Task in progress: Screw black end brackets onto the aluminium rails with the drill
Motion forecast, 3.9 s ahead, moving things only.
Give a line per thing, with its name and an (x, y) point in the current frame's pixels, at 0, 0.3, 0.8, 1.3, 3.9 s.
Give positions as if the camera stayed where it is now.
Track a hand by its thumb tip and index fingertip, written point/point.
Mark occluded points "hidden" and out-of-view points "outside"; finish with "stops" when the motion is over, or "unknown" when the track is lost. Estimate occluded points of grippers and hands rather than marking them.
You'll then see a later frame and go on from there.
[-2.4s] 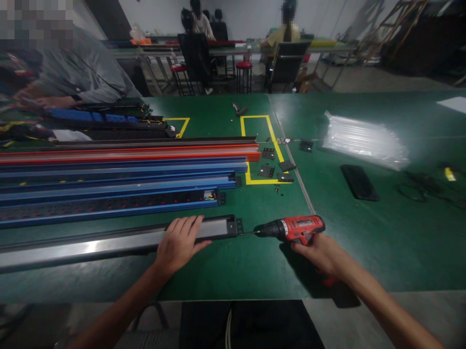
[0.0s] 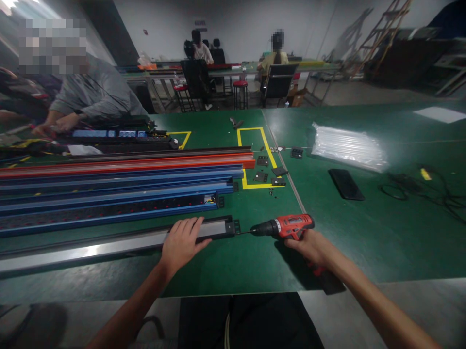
red and black cordless drill: (293, 228) (293, 228) (293, 228) (294, 230) (308, 214)
left hand: (210, 238)/(202, 219) (210, 238)/(202, 219) (210, 240)/(203, 220) (209, 241)/(206, 219) outside/(193, 310)
right hand: (288, 241)/(298, 247) (288, 241)/(298, 247) (288, 242)/(298, 248) (291, 242)/(298, 249) (273, 216)/(280, 215)

